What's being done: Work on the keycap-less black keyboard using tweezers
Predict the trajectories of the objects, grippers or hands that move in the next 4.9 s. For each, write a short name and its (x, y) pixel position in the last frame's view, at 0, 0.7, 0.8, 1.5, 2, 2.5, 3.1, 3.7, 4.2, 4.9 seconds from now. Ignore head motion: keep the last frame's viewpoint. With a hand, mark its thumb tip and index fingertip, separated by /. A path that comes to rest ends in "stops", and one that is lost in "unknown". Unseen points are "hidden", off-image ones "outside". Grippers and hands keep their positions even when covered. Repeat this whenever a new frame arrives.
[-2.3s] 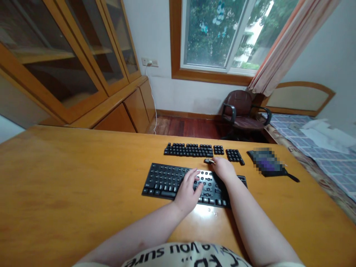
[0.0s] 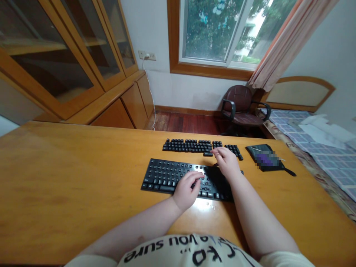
black keyboard with missing keycaps: (194, 179) (195, 180) (195, 180) (200, 184) (204, 185) stops
metal tweezers: (214, 150) (211, 174) (211, 174) (208, 180) (211, 184) (218, 180) (218, 176) (208, 180) (209, 169) (202, 157)
small black keycap: hidden hidden hidden hidden hidden hidden (204, 184) (197, 178) (203, 167) (200, 156)
left hand: (199, 181)/(205, 177) (192, 180)/(199, 173) (192, 180)/(199, 173) (196, 183)/(203, 176) (208, 200)/(209, 188) (208, 194)/(208, 190) (207, 190)/(209, 180) (202, 181)/(198, 180) (196, 176)/(197, 171) (196, 176)/(197, 170)
right hand: (215, 152)/(211, 155) (203, 175)/(204, 180) (204, 174)/(205, 180) (200, 182)/(204, 188) (204, 183)/(204, 188) (218, 173)/(213, 183) (224, 164)/(217, 172) (207, 182)/(199, 178) (206, 169)/(202, 166) (202, 157)/(201, 157)

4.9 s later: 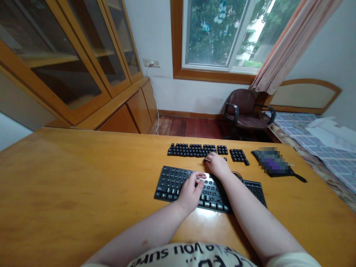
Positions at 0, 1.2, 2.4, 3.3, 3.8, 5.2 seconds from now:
metal tweezers: (207, 161) (220, 169) (212, 185) (216, 183) (212, 195) (215, 187)
left hand: (202, 181)/(203, 175) (201, 180)/(204, 175) (203, 191)/(213, 185) (202, 193)/(212, 179) (202, 187)/(210, 178) (213, 205)/(211, 194)
right hand: (207, 161)/(206, 161) (220, 167)/(215, 171) (209, 189)/(206, 190) (214, 185)/(210, 187) (207, 199)/(206, 200) (212, 191)/(209, 193)

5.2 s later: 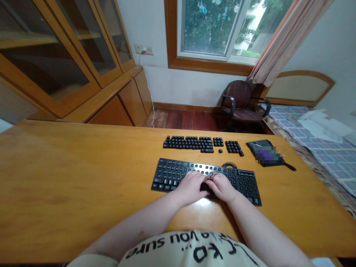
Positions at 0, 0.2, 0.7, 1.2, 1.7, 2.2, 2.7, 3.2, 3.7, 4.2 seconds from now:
metal tweezers: (210, 178) (217, 174) (217, 175) (217, 178) (215, 181) (216, 178) (216, 175) (217, 176) (218, 178) (221, 170)
left hand: (208, 195)/(206, 184) (210, 196)/(208, 185) (210, 187)/(210, 181) (207, 186)/(211, 177) (208, 186)/(211, 185) (207, 185)/(210, 183) (206, 181)/(208, 175) (204, 178)/(207, 174) (206, 182)/(203, 176) (201, 177)/(207, 173)
right hand: (206, 181)/(204, 184) (213, 177)/(208, 181) (217, 175)/(211, 178) (216, 179)/(209, 180) (213, 184)/(206, 186) (215, 181)/(207, 184) (215, 175)/(208, 176) (214, 177)/(207, 177) (216, 179)/(207, 179) (218, 171)/(211, 171)

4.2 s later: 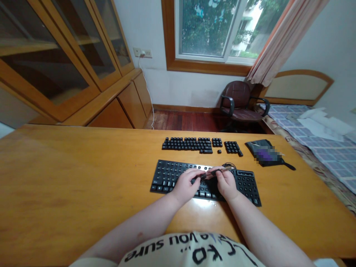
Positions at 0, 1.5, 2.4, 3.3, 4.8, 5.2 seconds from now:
metal tweezers: (219, 171) (218, 170) hidden (199, 151) (213, 162) (207, 175)
small black keycap: (203, 176) (203, 174) hidden (196, 154) (199, 152) (199, 152)
left hand: (200, 178)/(206, 174) (202, 179)/(200, 174) (204, 180)/(204, 175) (195, 172)/(195, 165) (195, 174)/(198, 171) (198, 192)/(199, 183)

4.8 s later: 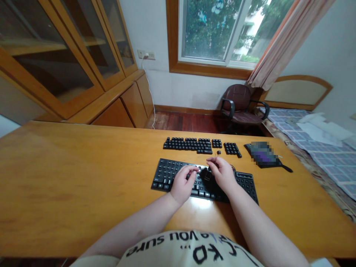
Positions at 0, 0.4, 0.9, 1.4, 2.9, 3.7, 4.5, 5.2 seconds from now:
metal tweezers: (213, 162) (206, 174) (203, 183) (208, 179) (216, 173) stops
small black keycap: hidden hidden hidden (200, 184) (194, 154) (194, 151) (195, 152) (200, 154)
left hand: (195, 172)/(198, 170) (197, 190)/(198, 182) (198, 192)/(199, 186) (199, 192)/(201, 188) (193, 157)/(193, 155) (192, 153)/(192, 150) (194, 154)/(192, 152) (196, 154)/(199, 153)
right hand: (209, 161)/(207, 161) (205, 175)/(202, 177) (202, 184)/(198, 187) (207, 180)/(204, 187) (223, 166)/(217, 168) (219, 166)/(214, 170) stops

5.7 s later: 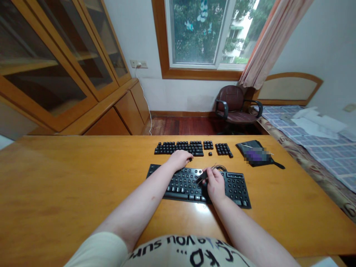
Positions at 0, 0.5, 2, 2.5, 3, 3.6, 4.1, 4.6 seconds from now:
metal tweezers: (204, 174) (204, 175) (204, 175) (204, 174) (200, 179) (191, 187) (190, 189) (191, 191)
left hand: (190, 161)/(194, 159) (193, 163)/(192, 161) (186, 157)/(185, 155) (185, 157)/(186, 154) (166, 165)/(162, 160) (176, 188)/(174, 174) (189, 204)/(190, 186) (190, 204)/(190, 186)
right hand: (208, 169)/(203, 173) (208, 169)/(204, 173) (208, 169)/(203, 172) (208, 169)/(204, 172) (198, 178)/(194, 181) (189, 188)/(187, 191) (188, 193)/(184, 194) (188, 194)/(184, 195)

